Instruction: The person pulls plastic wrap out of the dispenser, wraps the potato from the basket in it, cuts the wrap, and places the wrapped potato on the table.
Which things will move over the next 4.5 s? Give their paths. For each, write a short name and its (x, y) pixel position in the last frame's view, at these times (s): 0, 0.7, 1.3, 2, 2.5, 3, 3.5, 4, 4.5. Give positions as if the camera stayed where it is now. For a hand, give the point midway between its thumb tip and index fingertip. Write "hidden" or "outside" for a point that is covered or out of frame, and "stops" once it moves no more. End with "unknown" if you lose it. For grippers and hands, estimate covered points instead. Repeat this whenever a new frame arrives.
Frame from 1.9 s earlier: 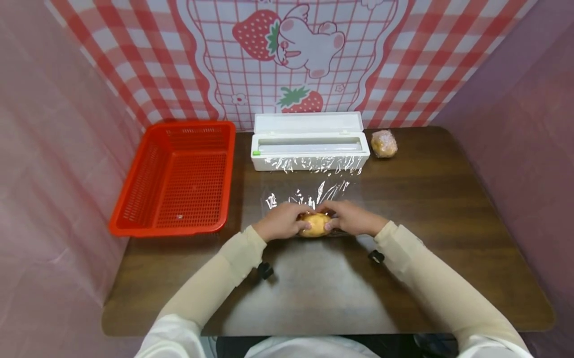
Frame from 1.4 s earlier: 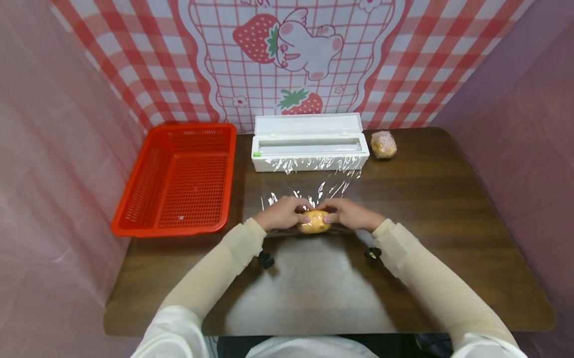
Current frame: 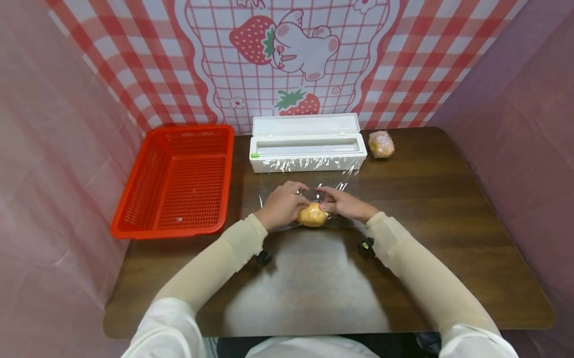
yellow potato: (312, 215) (316, 216) (314, 212) (313, 208) (311, 205) (309, 203) (313, 199) (310, 192) (309, 187)
clear plastic wrap sheet: (310, 195) (312, 194) (311, 192) (311, 190) (309, 187) (309, 187) (310, 184) (308, 179) (309, 178)
left hand: (313, 206) (319, 216) (318, 213) (315, 205) (313, 198) (315, 192) (317, 194) (314, 193) (310, 188)
right hand: (321, 197) (328, 210) (322, 213) (321, 207) (318, 199) (316, 202) (318, 199) (313, 191) (316, 184)

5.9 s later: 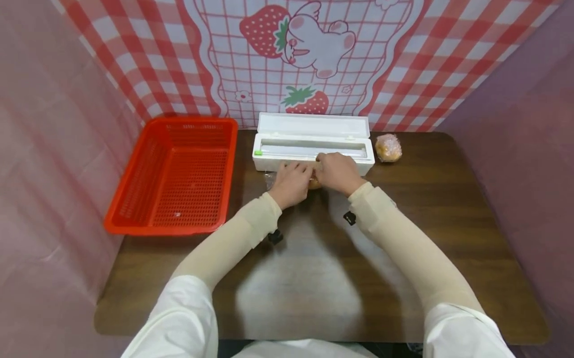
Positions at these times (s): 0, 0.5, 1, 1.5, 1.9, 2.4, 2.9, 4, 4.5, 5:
green cutter slider: (258, 152) hidden hidden hidden hidden hidden hidden (344, 162) (368, 160) (371, 158)
left hand: (314, 177) (263, 158) (270, 161) (273, 157) (273, 161) (270, 163) (270, 165) (271, 161) stops
right hand: (321, 166) (283, 160) (277, 163) (277, 162) (279, 162) (279, 162) (294, 163) (357, 160) (380, 160) (366, 160)

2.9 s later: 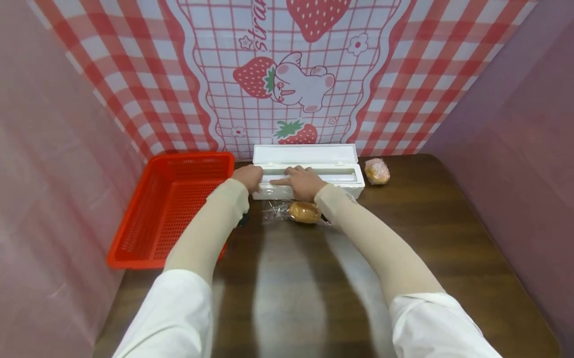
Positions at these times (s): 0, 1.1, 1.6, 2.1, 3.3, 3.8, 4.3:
yellow potato: (305, 213) (305, 213) (305, 213) (305, 213) (308, 215) (314, 229) (312, 228)
clear plastic wrap sheet: (299, 208) (299, 208) (299, 208) (299, 208) (311, 208) (318, 226) (315, 227)
green cutter slider: hidden (333, 184) (355, 182) stops
left hand: (265, 190) (266, 186) (266, 186) (266, 182) (311, 217) (315, 230) (315, 234)
right hand: (288, 187) (346, 182) (367, 180) (354, 181) (313, 215) (315, 224) (314, 223)

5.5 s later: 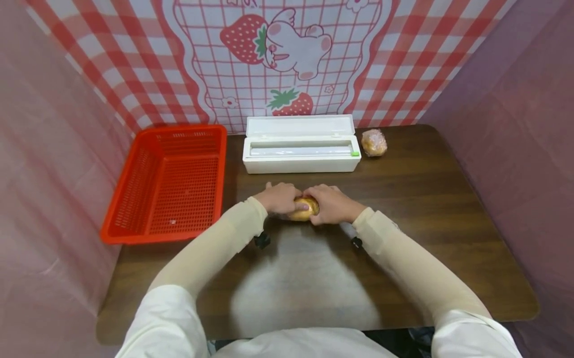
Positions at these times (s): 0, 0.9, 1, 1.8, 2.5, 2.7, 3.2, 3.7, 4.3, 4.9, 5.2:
yellow potato: (304, 208) (308, 212) (307, 210) (306, 202) (307, 201) (307, 201) (305, 201) (304, 199) (310, 198) (316, 193) (316, 190)
clear plastic wrap sheet: (305, 207) (309, 212) (308, 210) (306, 202) (307, 201) (307, 201) (305, 201) (304, 200) (310, 199) (316, 194) (316, 190)
right hand: (312, 208) (315, 205) (314, 202) (313, 201) (312, 200) (312, 201) (315, 203) (317, 199) (322, 200) (326, 199) (329, 195)

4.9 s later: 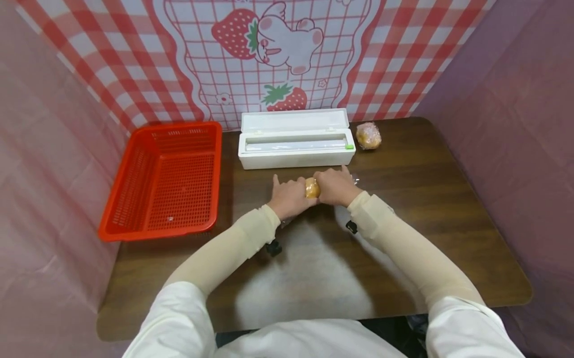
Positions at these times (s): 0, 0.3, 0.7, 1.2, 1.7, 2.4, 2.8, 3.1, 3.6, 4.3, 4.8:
yellow potato: (311, 188) (311, 185) (314, 183) (311, 184) (311, 179) (300, 180) (305, 186) (308, 194) (307, 202) (314, 207) (317, 212)
clear plastic wrap sheet: (311, 188) (311, 185) (313, 186) (310, 200) (316, 193) (300, 190) (307, 195) (310, 205) (306, 209) (313, 208) (317, 212)
left hand: (317, 193) (316, 191) (318, 191) (319, 190) (318, 181) (302, 178) (308, 183) (310, 184) (313, 187) (319, 195) (320, 196)
right hand: (321, 193) (324, 189) (327, 186) (323, 178) (320, 164) (314, 182) (311, 188) (308, 200) (305, 208) (311, 198) (315, 192)

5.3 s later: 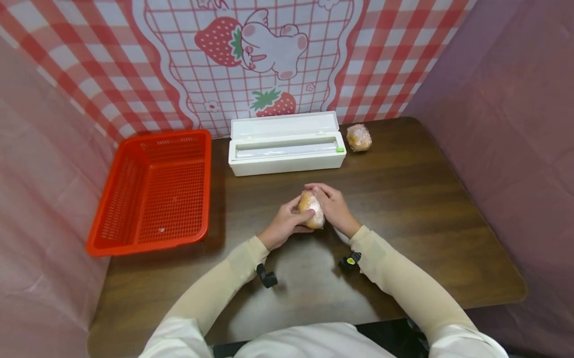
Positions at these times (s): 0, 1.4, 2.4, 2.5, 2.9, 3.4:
yellow potato: (310, 210) (324, 191) (389, 149) (392, 147) (392, 148) (384, 143)
clear plastic wrap sheet: (311, 210) (324, 191) (389, 149) (392, 147) (392, 148) (384, 143)
left hand: (317, 201) (305, 198) (301, 208) stops
right hand: (315, 187) (335, 184) (400, 143) (402, 141) (403, 142) (396, 137)

